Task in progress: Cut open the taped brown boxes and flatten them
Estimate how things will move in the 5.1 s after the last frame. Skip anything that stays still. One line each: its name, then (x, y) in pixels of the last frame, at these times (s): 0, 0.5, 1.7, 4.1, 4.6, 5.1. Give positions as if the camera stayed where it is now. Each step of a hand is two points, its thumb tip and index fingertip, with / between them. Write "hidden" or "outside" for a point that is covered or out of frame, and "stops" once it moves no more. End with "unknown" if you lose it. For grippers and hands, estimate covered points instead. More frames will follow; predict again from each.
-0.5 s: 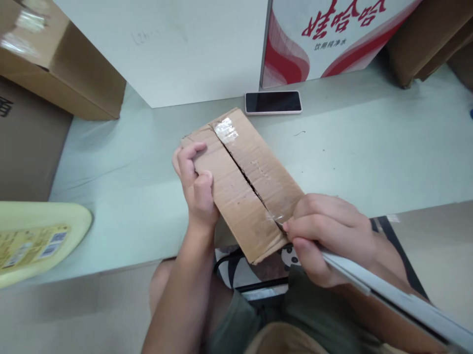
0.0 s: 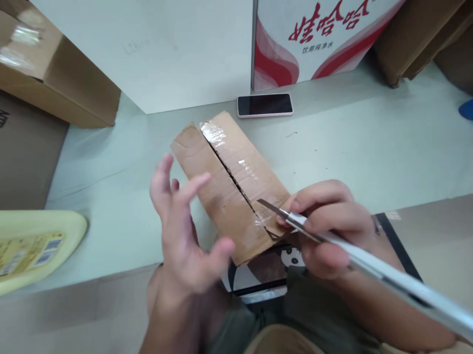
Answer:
brown cardboard box: (231, 185) (209, 161) (232, 259) (214, 200) (228, 181) (185, 187)
white utility knife: (366, 261) (395, 245) (294, 163) stops
left hand: (243, 239)/(219, 175) (210, 209)/(188, 192) (200, 196)/(177, 208) (145, 179)/(143, 196) (152, 181)/(166, 180) (117, 202)/(108, 168)
right hand: (302, 276)/(275, 232) (304, 168)/(303, 164) (309, 236)/(263, 200) (293, 166)/(303, 152) unknown

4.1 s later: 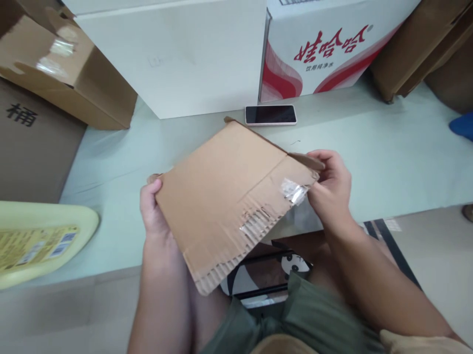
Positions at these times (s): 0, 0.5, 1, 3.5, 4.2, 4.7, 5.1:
brown cardboard box: (229, 197) (240, 182) (202, 184) (452, 12) (417, 18) outside outside
left hand: (165, 177)/(160, 193) (171, 179)/(182, 179) (139, 197)/(132, 166) unknown

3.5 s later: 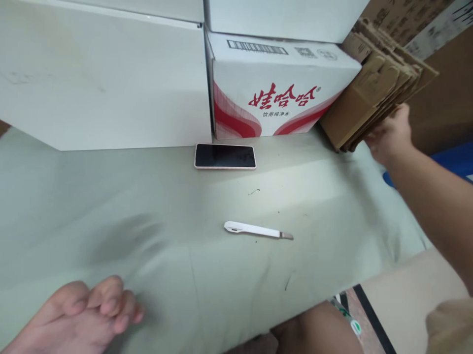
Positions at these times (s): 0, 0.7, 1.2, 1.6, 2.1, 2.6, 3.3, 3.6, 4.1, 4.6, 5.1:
brown cardboard box: (388, 98) (363, 99) (433, 104) (433, 104) hidden hidden hidden hidden hidden hidden hidden
right hand: (366, 119)/(375, 103) (333, 136)/(345, 125) (335, 183)/(337, 170) (224, 210)/(215, 192) unknown

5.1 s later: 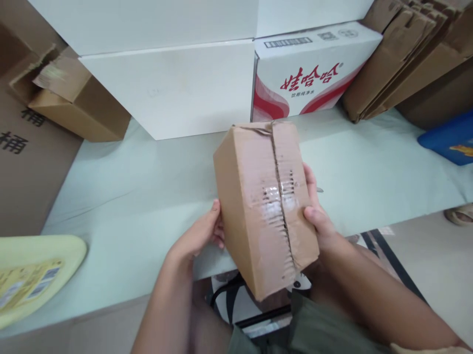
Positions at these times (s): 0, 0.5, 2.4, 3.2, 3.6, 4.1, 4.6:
white utility knife: (319, 190) (319, 190) hidden (263, 259) (268, 230) (271, 210) (271, 210)
brown cardboard box: (266, 206) (253, 203) (272, 193) (270, 193) (270, 192) (263, 193) (233, 161)
left hand: (224, 196)/(229, 229) (220, 221)/(221, 191) (215, 220)/(225, 195) (217, 220)/(225, 194) (216, 220)/(224, 194) (208, 214)/(217, 191) (194, 189)/(193, 185)
right hand: (302, 208)/(292, 166) (277, 228)/(262, 211) unknown

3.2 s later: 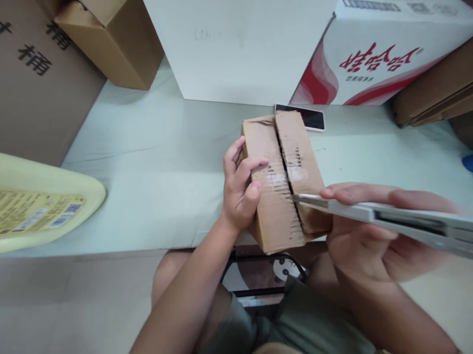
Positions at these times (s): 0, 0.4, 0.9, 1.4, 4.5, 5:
white utility knife: (392, 218) (349, 193) (326, 180) stops
brown cardboard box: (285, 182) (291, 180) (289, 177) (258, 139) (262, 204) (303, 248)
left hand: (260, 187)/(265, 164) (258, 186)/(263, 164) (250, 179)/(255, 160) (228, 154)/(226, 150) (197, 153)/(191, 160) (237, 178)/(230, 170)

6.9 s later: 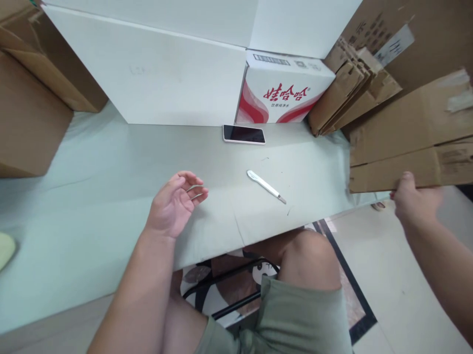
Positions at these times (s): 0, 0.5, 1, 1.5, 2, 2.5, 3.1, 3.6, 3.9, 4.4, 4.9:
brown cardboard box: (414, 138) (390, 96) (364, 99) (364, 99) (364, 99) hidden hidden hidden hidden hidden hidden
brown cardboard box: (30, 118) (30, 118) (30, 118) (30, 118) (30, 118) (17, 117) (212, 166) (215, 190) (214, 196) (219, 194) (216, 193)
left hand: (187, 177)/(191, 179) (179, 170)/(186, 173) (181, 167)/(189, 171) (159, 170)/(170, 174) (73, 187)/(90, 189) (46, 197)/(54, 209) outside/(6, 183) (139, 165)/(142, 155) (159, 166)/(153, 150) (167, 167)/(171, 154) (170, 169)/(172, 158)
right hand: (397, 177)/(399, 177) (380, 148)/(381, 152) (350, 131)/(354, 123) (314, 140)/(309, 137) (65, 146)/(29, 139) outside (219, 171)/(218, 155) (250, 185)/(241, 177) (262, 194)/(251, 178) (265, 198)/(257, 180) (264, 200)/(254, 182)

